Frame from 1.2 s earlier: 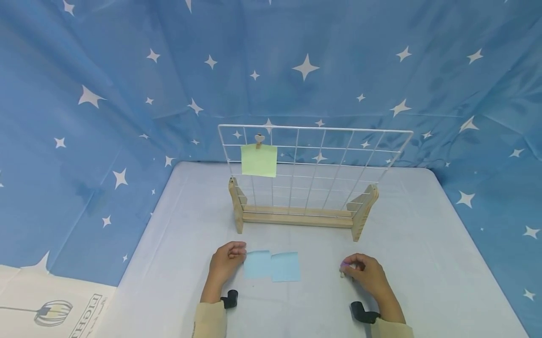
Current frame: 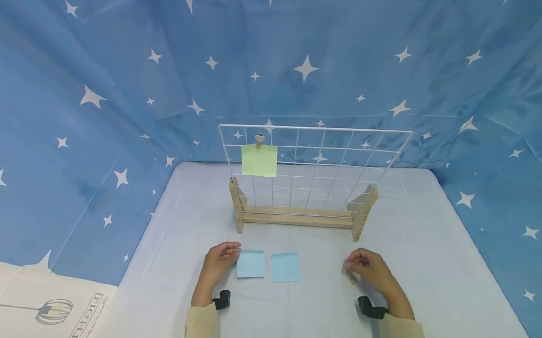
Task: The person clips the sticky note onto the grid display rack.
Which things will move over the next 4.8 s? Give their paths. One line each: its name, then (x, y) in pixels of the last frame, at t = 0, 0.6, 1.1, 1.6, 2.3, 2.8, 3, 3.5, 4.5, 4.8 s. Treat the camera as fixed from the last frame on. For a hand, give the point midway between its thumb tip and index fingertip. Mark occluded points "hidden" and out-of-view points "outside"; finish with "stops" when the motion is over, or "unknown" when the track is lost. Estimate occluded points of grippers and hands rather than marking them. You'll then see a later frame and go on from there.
light blue sticky note: (251, 264) (255, 260) (259, 258) (262, 255) (268, 251) (271, 247) (273, 246) (278, 240) (284, 233) (286, 230)
purple heart wooden clip: (344, 269) (346, 259) (348, 251) (348, 248) (347, 242) (345, 238) (344, 236) (339, 234) (336, 224) (337, 219)
left hand: (243, 250) (247, 247) (251, 247) (254, 243) (260, 237) (263, 233) (264, 232) (270, 227) (275, 218) (276, 214)
right hand: (351, 264) (353, 256) (354, 250) (354, 247) (352, 240) (351, 235) (350, 234) (345, 233) (341, 222) (342, 218)

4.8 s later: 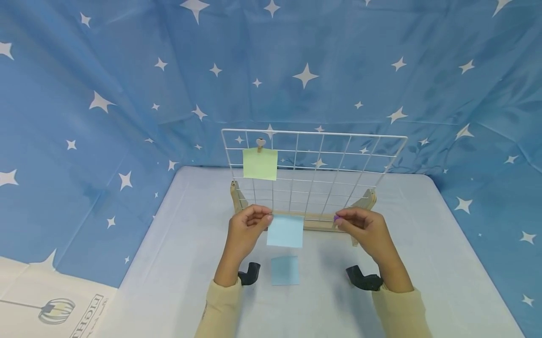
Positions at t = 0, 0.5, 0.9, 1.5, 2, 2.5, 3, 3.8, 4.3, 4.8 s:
light blue sticky note: (285, 232) (288, 227) (291, 222) (294, 213) (295, 208) (299, 201) (300, 195) (301, 186) (304, 182) (305, 177)
purple heart wooden clip: (335, 222) (337, 216) (338, 211) (335, 205) (335, 201) (334, 197) (336, 191) (335, 178) (333, 172) (333, 168)
left hand: (276, 216) (279, 211) (282, 207) (283, 198) (285, 191) (289, 185) (290, 178) (291, 168) (294, 164) (294, 159)
right hand: (341, 220) (343, 215) (345, 211) (341, 204) (342, 199) (341, 195) (343, 190) (343, 174) (341, 169) (342, 165)

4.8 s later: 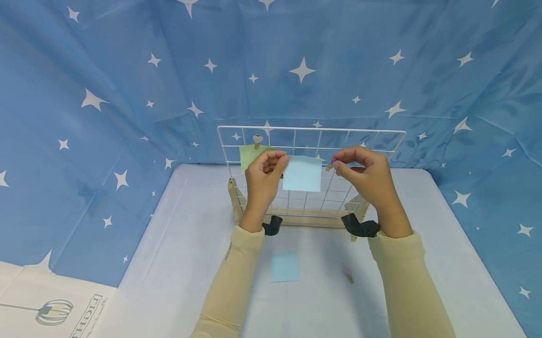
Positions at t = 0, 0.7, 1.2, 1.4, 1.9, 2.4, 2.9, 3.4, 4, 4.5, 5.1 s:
light blue sticky note: (302, 174) (302, 168) (303, 167) (303, 166) (303, 165) (303, 164) (303, 164) (301, 163) (301, 159) (303, 165) (303, 165)
purple heart wooden clip: (331, 164) (328, 159) (325, 156) (323, 154) (319, 148) (313, 147) (307, 146) stops
left hand: (291, 156) (291, 152) (291, 151) (291, 150) (292, 150) (292, 149) (292, 148) (292, 148) (291, 149) (285, 152) (281, 166)
right hand: (339, 162) (336, 156) (334, 153) (333, 151) (327, 146) (319, 143) (313, 142) (311, 141) (315, 141) (322, 147) (327, 160)

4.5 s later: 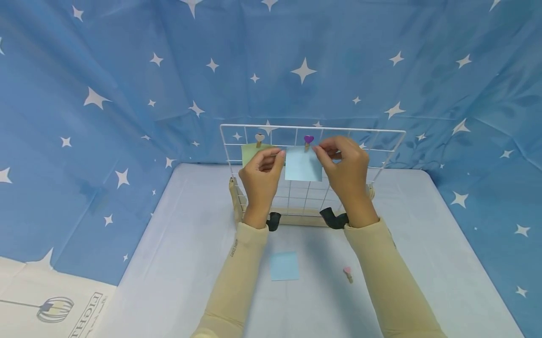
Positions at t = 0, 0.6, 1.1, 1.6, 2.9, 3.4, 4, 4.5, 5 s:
left hand: (286, 151) (282, 165) (280, 171) (279, 180) (281, 202) (283, 209) (281, 217) (280, 225) (279, 233)
right hand: (323, 146) (328, 160) (334, 167) (338, 175) (349, 200) (352, 208) (354, 217) (352, 225) (351, 234)

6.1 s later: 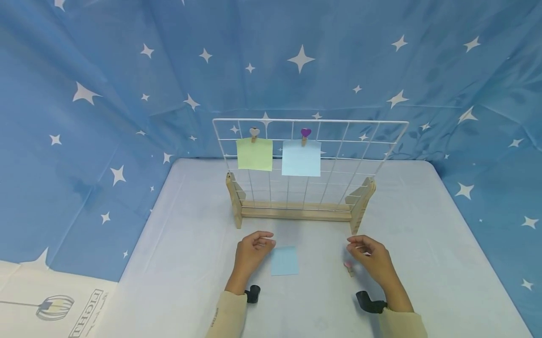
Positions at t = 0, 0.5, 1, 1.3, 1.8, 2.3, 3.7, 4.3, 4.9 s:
light blue sticky note: (285, 261) (285, 261) (285, 261) (285, 261) (285, 260) (284, 261) (295, 248) (299, 243) (304, 237)
pink heart wooden clip: (349, 268) (349, 268) (349, 268) (349, 266) (350, 267) (352, 262) (356, 246) (358, 240) (359, 233)
left hand: (278, 240) (278, 244) (278, 251) (277, 252) (277, 250) (278, 252) (286, 237) (290, 231) (294, 223)
right hand: (353, 247) (352, 254) (351, 263) (352, 266) (354, 264) (355, 260) (359, 243) (361, 235) (363, 230)

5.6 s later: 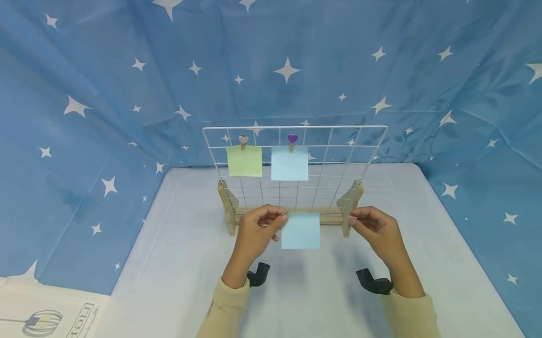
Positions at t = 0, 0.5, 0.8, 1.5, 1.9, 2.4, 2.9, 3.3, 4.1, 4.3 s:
light blue sticky note: (301, 231) (305, 226) (312, 222) (321, 212) (325, 206) (331, 200) (337, 192) (339, 188) (342, 180) (344, 179)
pink heart wooden clip: (351, 222) (350, 216) (351, 213) (353, 203) (358, 197) (360, 191) (365, 183) (367, 178) (369, 172) (371, 170)
left hand: (292, 217) (295, 210) (302, 206) (311, 196) (315, 189) (321, 184) (329, 176) (331, 172) (334, 164) (335, 163)
right hand: (355, 219) (356, 214) (355, 210) (358, 201) (363, 195) (366, 189) (369, 179) (372, 173) (377, 169) (378, 165)

